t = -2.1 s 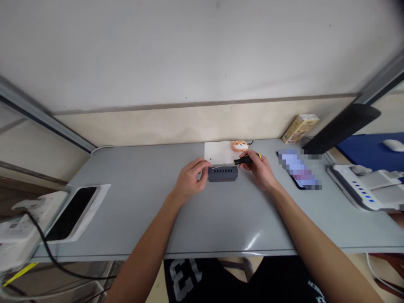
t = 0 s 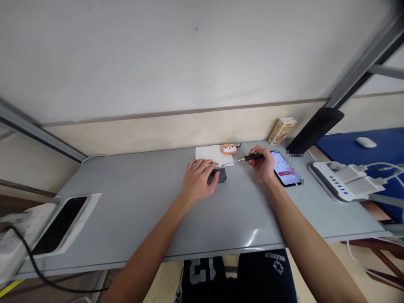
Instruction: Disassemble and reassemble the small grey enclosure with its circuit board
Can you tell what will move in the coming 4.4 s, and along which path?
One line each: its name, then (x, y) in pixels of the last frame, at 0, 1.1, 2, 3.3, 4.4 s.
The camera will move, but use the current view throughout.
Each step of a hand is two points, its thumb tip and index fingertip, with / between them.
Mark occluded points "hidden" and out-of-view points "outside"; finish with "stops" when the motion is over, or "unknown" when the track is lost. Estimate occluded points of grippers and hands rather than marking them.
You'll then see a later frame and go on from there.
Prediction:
black and yellow screwdriver: (249, 157) (245, 160) (250, 158) (229, 151) (239, 152)
right hand: (257, 149)/(254, 154) (253, 151)/(249, 156) (257, 148)/(255, 154) (221, 143)/(229, 144) (247, 133)/(245, 142)

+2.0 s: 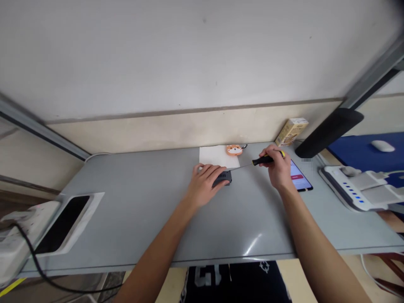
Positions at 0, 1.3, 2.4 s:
black and yellow screwdriver: (259, 161) (239, 155) (248, 156)
right hand: (267, 151)/(264, 157) (230, 145)/(238, 146) (259, 136)/(255, 145)

